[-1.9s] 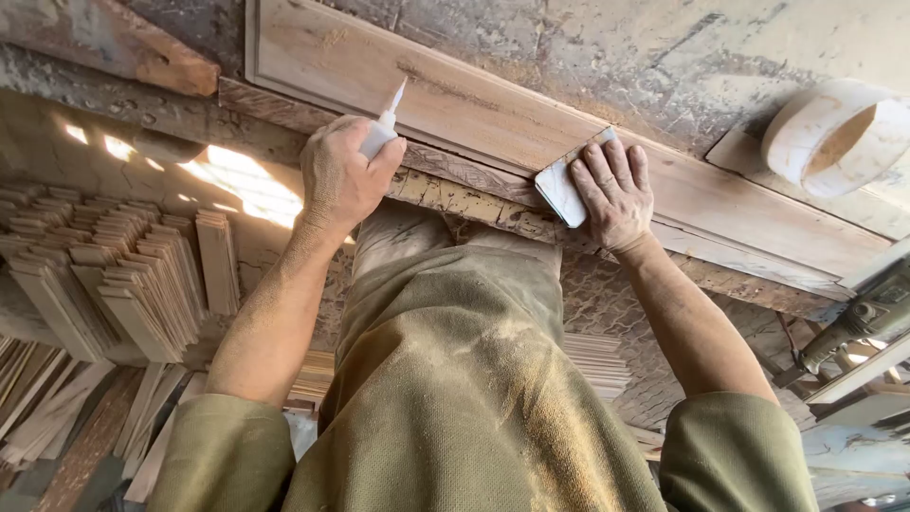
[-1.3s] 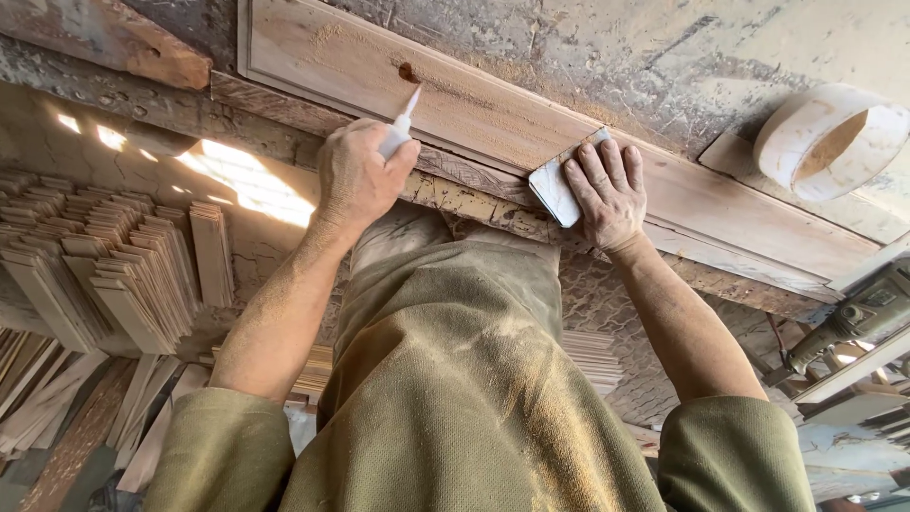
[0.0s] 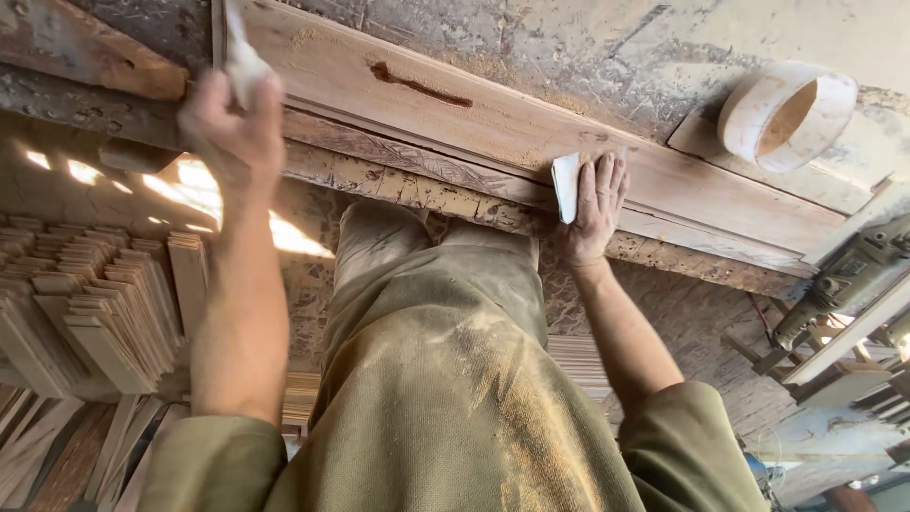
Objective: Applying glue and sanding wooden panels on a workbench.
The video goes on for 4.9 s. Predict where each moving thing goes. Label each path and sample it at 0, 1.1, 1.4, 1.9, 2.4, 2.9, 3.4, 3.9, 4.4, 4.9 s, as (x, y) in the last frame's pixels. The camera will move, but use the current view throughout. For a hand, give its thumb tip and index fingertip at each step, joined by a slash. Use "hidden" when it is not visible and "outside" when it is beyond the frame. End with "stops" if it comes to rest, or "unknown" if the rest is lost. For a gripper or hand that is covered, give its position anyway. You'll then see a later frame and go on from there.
small white glue bottle: (245, 68) (473, 153) (592, 212) (620, 202) (607, 202) (614, 202) (512, 202) (468, 175) (475, 152) (474, 149)
folded pale blue sandpaper: (572, 185) (531, 182) (667, 225) (741, 241) (739, 241) (743, 241) (526, 181) (600, 221) (681, 215) (660, 195)
left hand: (262, 71)/(253, 108) (490, 158)/(455, 179) (597, 210)/(580, 231) (629, 210)/(607, 211) (617, 209)/(595, 211) (623, 206)/(606, 212) (526, 208)/(507, 227) (481, 177)/(473, 180) (488, 158)/(462, 178) (491, 158)/(467, 164)
right hand: (567, 190)/(585, 162) (544, 190)/(542, 162) (680, 224)/(690, 201) (732, 252)/(757, 229) (731, 251)/(757, 228) (736, 251)/(759, 227) (534, 195)/(522, 164) (622, 230)/(615, 202) (668, 210)/(703, 198) (672, 186)/(672, 172)

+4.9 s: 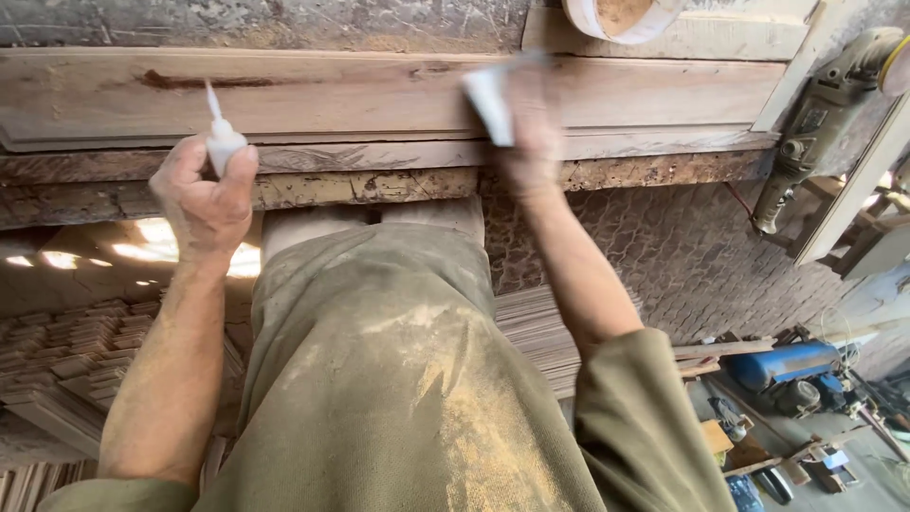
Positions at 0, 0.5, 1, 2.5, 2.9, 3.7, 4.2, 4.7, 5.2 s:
small white glue bottle: (225, 145) (334, 124) (599, 148) (716, 104) (647, 150) (469, 172) (598, 161) (599, 130) (603, 129)
folded pale blue sandpaper: (498, 100) (510, 102) (661, 117) (772, 108) (828, 109) (819, 109) (814, 109) (684, 111) (637, 104)
left hand: (245, 147)/(236, 163) (352, 135)/(335, 123) (611, 152)/(596, 144) (718, 114)/(705, 115) (649, 166)/(651, 143) (485, 183)/(472, 167) (609, 173)/(596, 153) (616, 133)/(598, 130) (617, 135)/(601, 127)
right hand: (497, 83)/(501, 68) (521, 118)/(524, 79) (664, 116)/(698, 93) (753, 119)/(782, 91) (762, 146)/(825, 105) unknown

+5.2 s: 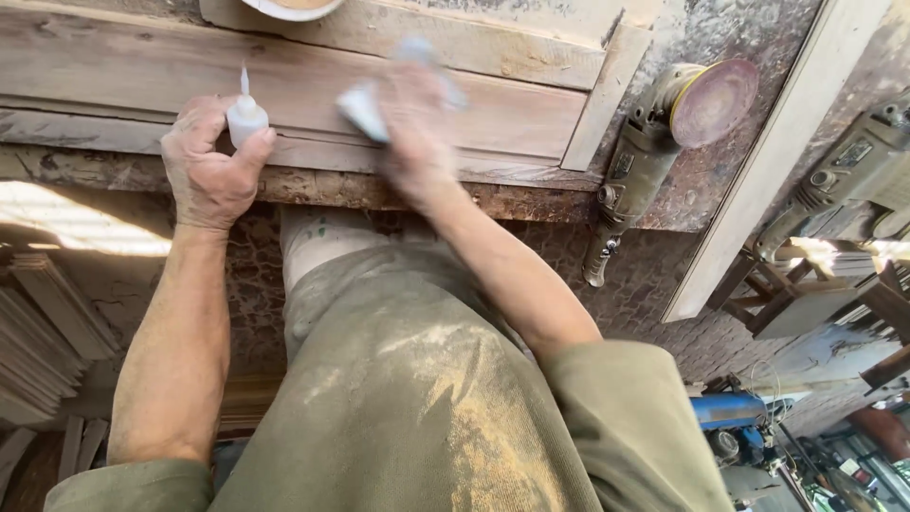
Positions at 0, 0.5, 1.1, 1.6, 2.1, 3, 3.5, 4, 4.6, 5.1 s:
small white glue bottle: (247, 121) (37, 109) outside (34, 138) (240, 109) (147, 105) (76, 118) (55, 126) (350, 132) (383, 120)
folded pale blue sandpaper: (387, 97) (433, 119) (384, 77) (189, 97) (507, 64) (508, 55) (504, 50) (485, 60) (524, 108) (698, 182)
left hand: (266, 130)/(256, 118) (56, 116)/(55, 110) outside (47, 136)/(47, 149) (257, 121)/(234, 125) (163, 113)/(149, 125) (88, 115)/(95, 139) (73, 121)/(63, 159) (360, 137)/(344, 137) (397, 124)/(378, 135)
right hand: (400, 107)/(392, 87) (436, 134)/(420, 104) (398, 113)/(380, 72) (263, 137)/(196, 98) (497, 86)/(513, 46) (500, 82)/(517, 32) (500, 82)/(515, 27) (471, 83)/(493, 41) (522, 117)/(520, 81) (701, 186)/(711, 199)

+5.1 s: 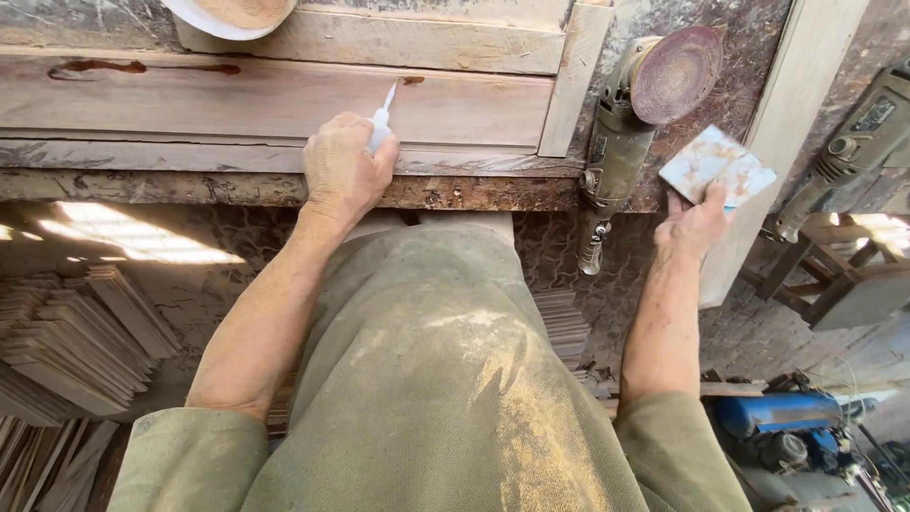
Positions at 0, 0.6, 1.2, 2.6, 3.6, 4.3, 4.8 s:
small white glue bottle: (378, 129) (414, 130) (373, 128) hidden hidden hidden hidden
folded pale blue sandpaper: (717, 171) (682, 160) stops
white tub of sawdust: (230, 13) (230, 13) (230, 13) (691, 10) outside stops
electric disc sander with yellow-rimmed pad: (859, 138) (859, 138) (859, 138) (859, 138) (859, 138) (859, 138) (826, 158)
left hand: (392, 133)/(375, 144) (424, 135)/(411, 143) (370, 149)/(354, 134) (222, 236)/(212, 234) (315, 249)/(295, 245) (367, 319)/(358, 322) (397, 340)/(388, 340)
right hand: (721, 175)/(736, 188) (671, 192)/(694, 193) (376, 167)/(393, 100) outside/(751, 30) (466, 325)/(477, 307) (788, 205)/(867, 205) (770, 186)/(848, 167)

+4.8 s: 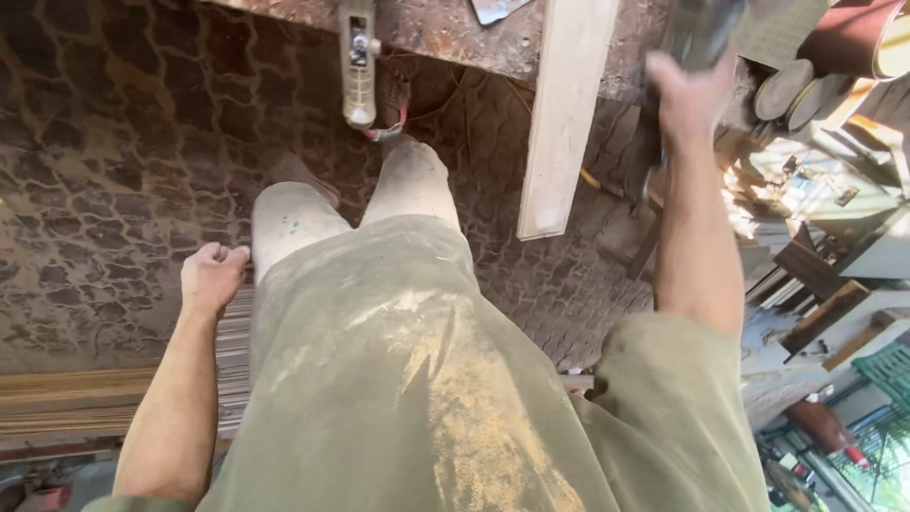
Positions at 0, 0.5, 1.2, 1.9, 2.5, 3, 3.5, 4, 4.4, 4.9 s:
electric disc sander with yellow-rimmed pad: (692, 46) (558, 334) outside outside outside outside outside outside outside outside
left hand: (247, 254)/(238, 259) (273, 249)/(268, 254) (55, 389)/(24, 389) outside outside outside outside outside outside outside
right hand: (641, 60)/(707, 26) (518, 349)/(539, 320) outside outside outside outside outside outside outside outside

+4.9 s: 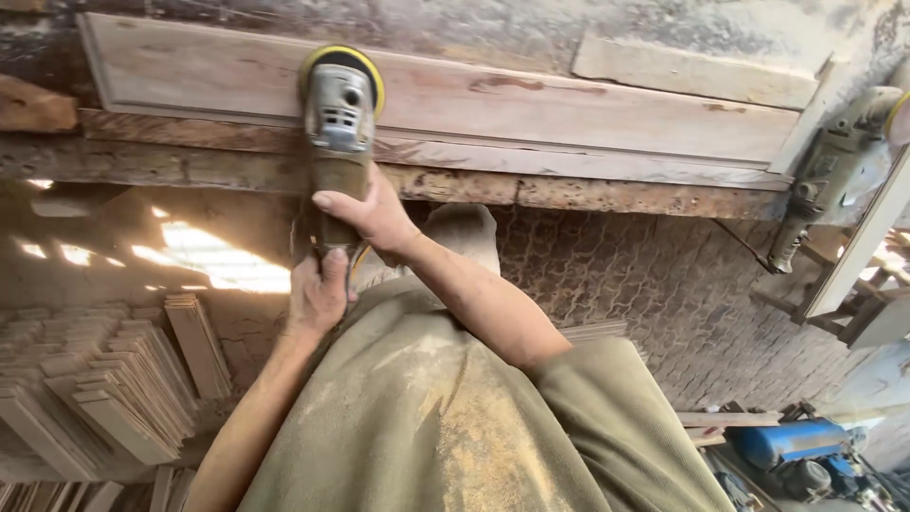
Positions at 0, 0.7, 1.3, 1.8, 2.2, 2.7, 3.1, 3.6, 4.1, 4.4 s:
electric disc sander with yellow-rimmed pad: (340, 149) (442, 142) (449, 141) (109, 174) (398, 157) (465, 173) (187, 178) (414, 201) (677, 206) (706, 214)
left hand: (342, 240)/(347, 266) (443, 239)/(433, 257) (432, 230)/(410, 248) (165, 259)/(224, 289) (407, 247)/(393, 269) (436, 258)/(414, 268) (216, 264)/(253, 285) (404, 289)/(392, 327) (640, 272)/(600, 268) (672, 270)/(612, 259)
right hand: (312, 200)/(328, 169) (419, 197)/(431, 172) (422, 177)/(423, 160) (81, 237)/(117, 201) (371, 207)/(381, 185) (431, 216)/(435, 191) (146, 244)/(176, 205) (390, 257)/(405, 218) (643, 226)/(643, 208) (679, 229)/(670, 205)

